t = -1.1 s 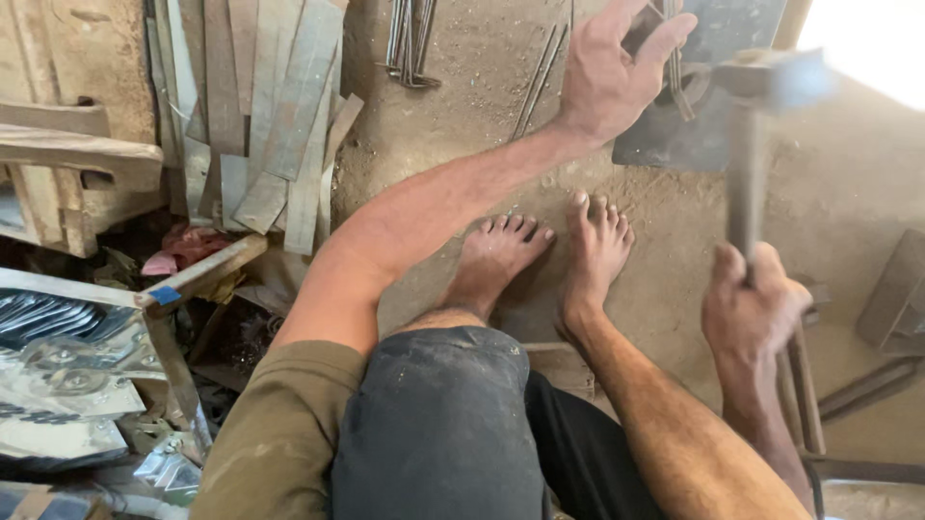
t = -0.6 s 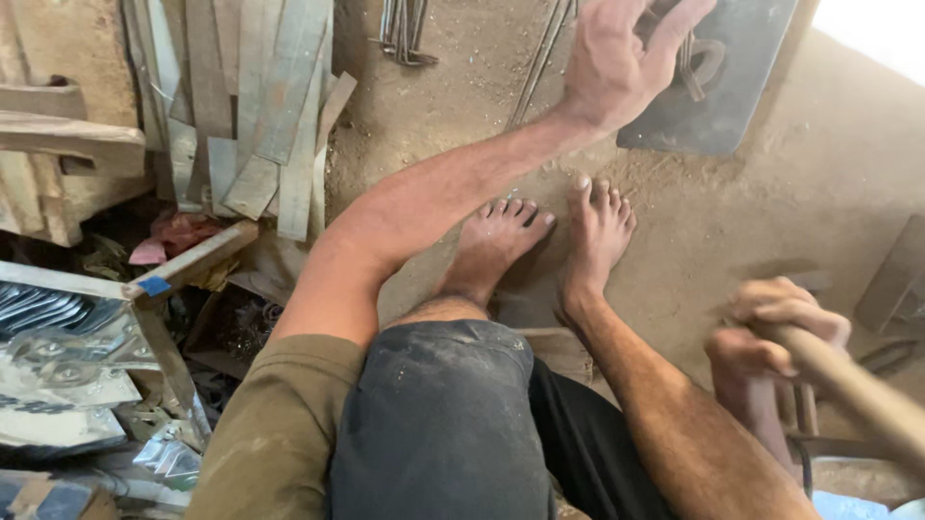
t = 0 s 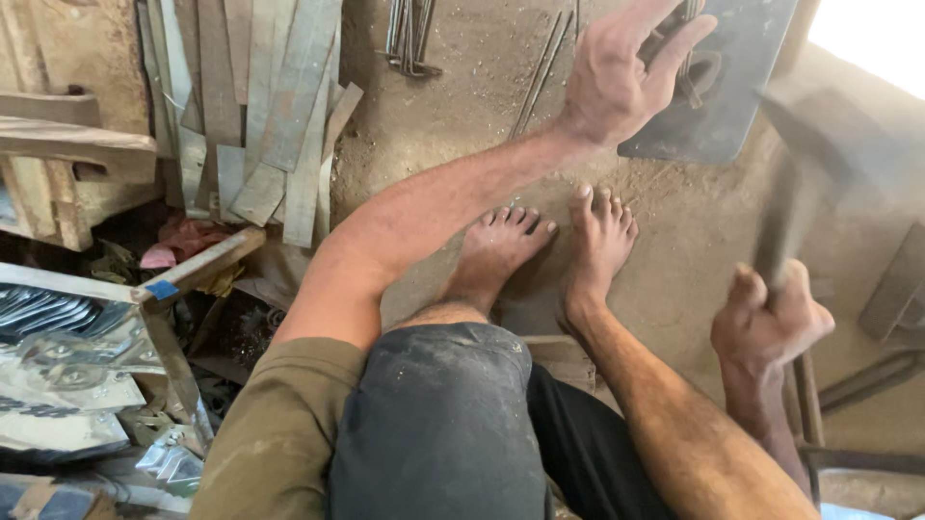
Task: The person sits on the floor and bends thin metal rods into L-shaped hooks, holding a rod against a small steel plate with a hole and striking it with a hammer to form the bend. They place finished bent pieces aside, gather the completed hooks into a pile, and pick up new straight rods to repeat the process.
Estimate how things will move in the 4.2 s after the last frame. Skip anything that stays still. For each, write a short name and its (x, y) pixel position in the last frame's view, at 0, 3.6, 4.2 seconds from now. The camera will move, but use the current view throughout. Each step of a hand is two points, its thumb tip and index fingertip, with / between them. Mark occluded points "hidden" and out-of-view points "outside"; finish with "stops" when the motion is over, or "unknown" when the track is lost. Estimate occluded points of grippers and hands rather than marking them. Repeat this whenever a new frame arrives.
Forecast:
wooden-handled hammer: (785, 205) (819, 182) (792, 217)
bunch of thin metal rods: (688, 51) outside (644, 218)
left hand: (702, 31)/(704, 8) outside (654, 216)/(658, 211)
right hand: (580, 213)/(587, 189) (748, 262)/(798, 245) (652, 267)/(607, 279)

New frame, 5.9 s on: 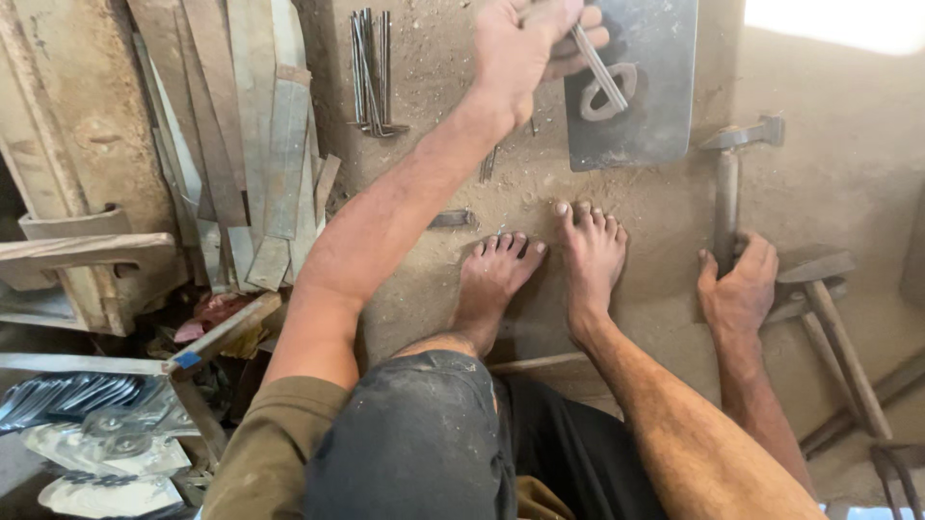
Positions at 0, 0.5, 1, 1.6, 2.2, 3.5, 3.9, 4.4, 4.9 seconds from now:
wooden-handled hammer: (727, 199) (752, 212) (681, 183) (660, 177) (786, 300) (857, 357) (732, 230) (754, 189) (749, 299)
bunch of thin metal rods: (590, 55) (613, 71) (617, 69) (615, 56) (626, 73) (623, 75) (625, 79) (619, 71) (622, 81)
left hand: outside/(575, 5) (598, 18)/(603, 17) (605, 19)/(610, 18) (608, 16)/(615, 16) (617, 15)/(623, 15) (612, 21)/(620, 26) (617, 25)/(622, 39) (622, 27)/(623, 28) (625, 30)/(623, 37)
right hand: (709, 251)/(749, 229) (706, 276)/(719, 271) (682, 257)/(680, 269) (687, 250)/(695, 264) (582, 234)/(580, 207) stops

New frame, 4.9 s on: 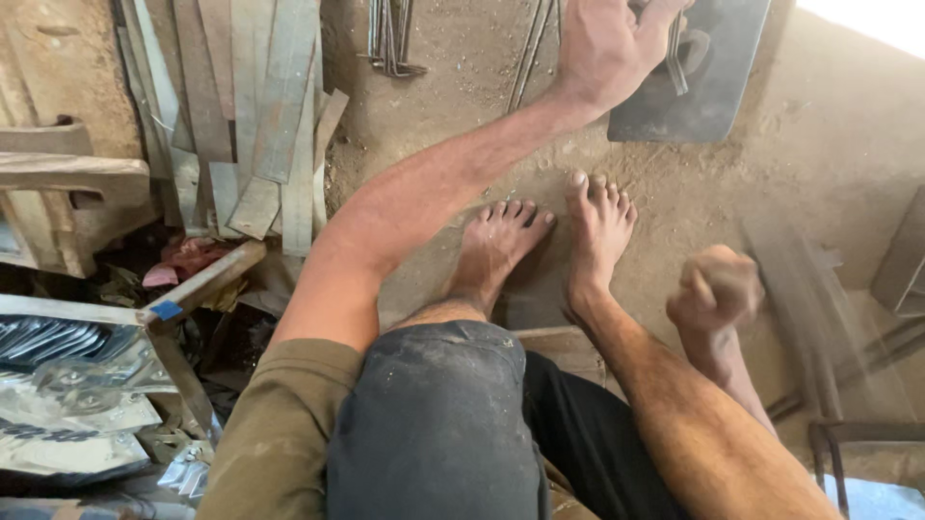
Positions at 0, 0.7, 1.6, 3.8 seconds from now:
wooden-handled hammer: (766, 286) (723, 206) (821, 305) (716, 102)
right hand: (584, 204)/(586, 181) (583, 203)/(583, 178) (574, 203)/(579, 180) (689, 183)/(736, 157)

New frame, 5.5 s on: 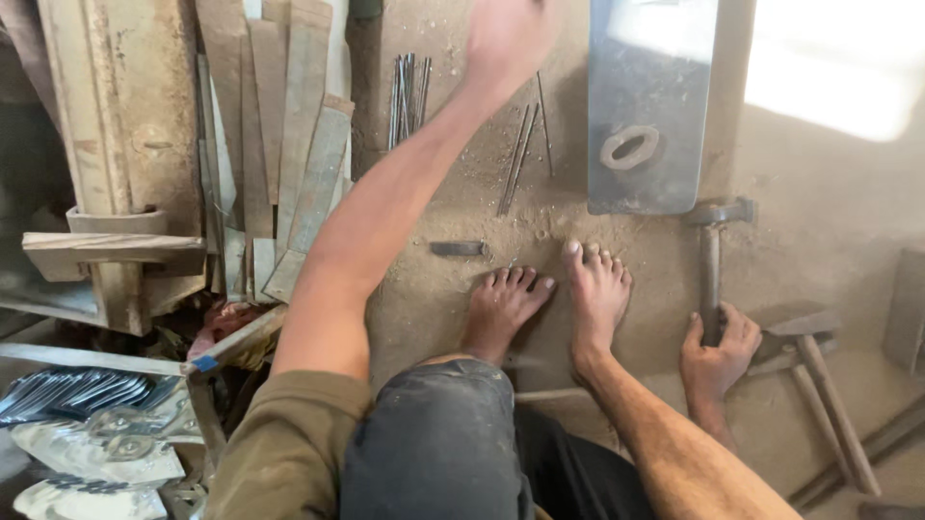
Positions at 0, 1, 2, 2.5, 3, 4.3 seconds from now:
wooden-handled hammer: (711, 267) (713, 270) (716, 260) (727, 269) (714, 262) (754, 295)
bunch of thin metal rods: (523, 152) (534, 134) (651, 87) (640, 180) (644, 88) (624, 124)
left hand: (555, 21)/(532, 34) (528, 124)/(523, 138) (647, 82)/(656, 65) (646, 183)/(655, 167) (637, 80)/(648, 59) (623, 78)/(614, 74)
right hand: (698, 318)/(721, 309) (699, 318)/(722, 314) (686, 277)/(716, 257) (617, 253)/(602, 247) (696, 288)/(727, 264) (706, 311)/(698, 313)

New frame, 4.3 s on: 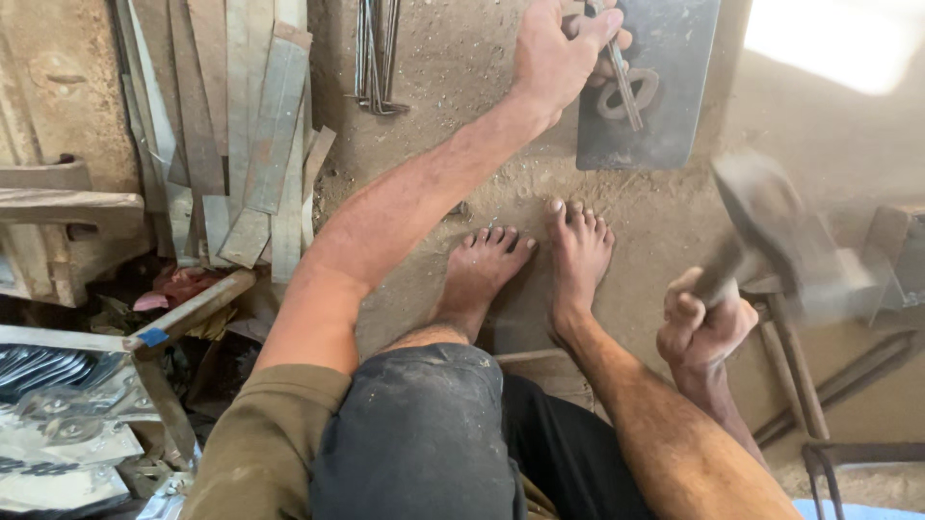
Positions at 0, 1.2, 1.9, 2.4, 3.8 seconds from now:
wooden-handled hammer: (737, 257) (668, 176) (688, 173) (815, 369) (772, 342)
left hand: (613, 14)/(603, 11) (616, 22)/(614, 22) (618, 27)/(613, 17) (621, 30)/(623, 25) (631, 49)/(627, 27)
right hand: (685, 272)/(675, 274) (693, 266)/(689, 274) (650, 243)/(658, 218) (559, 231)/(560, 205) (561, 229)/(561, 204)

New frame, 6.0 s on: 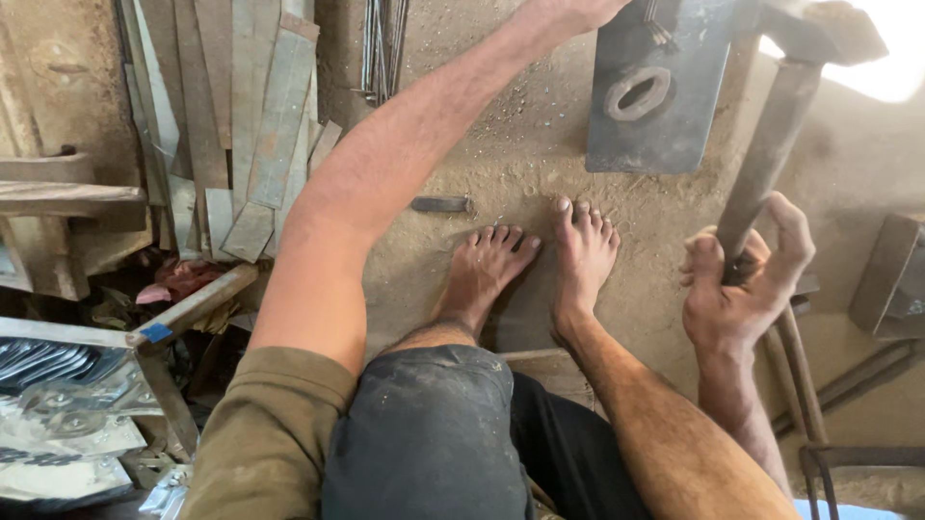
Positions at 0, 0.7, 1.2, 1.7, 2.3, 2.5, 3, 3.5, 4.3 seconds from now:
wooden-handled hammer: (770, 144) (768, 158) (719, 155) (711, 152) (734, 234) (734, 234) (734, 234) (734, 234) (715, 221)
bunch of thin metal rods: hidden hidden hidden (645, 7) (579, 94) (596, 184) (627, 191) (612, 208) (611, 41)
right hand: (704, 228)/(755, 203) (698, 222)/(746, 198) (679, 221)/(715, 197) (682, 237)/(726, 209) (642, 256)/(639, 239) (633, 255)/(586, 245) (604, 254)/(594, 228) (595, 266)/(591, 271) (694, 265)/(726, 249)

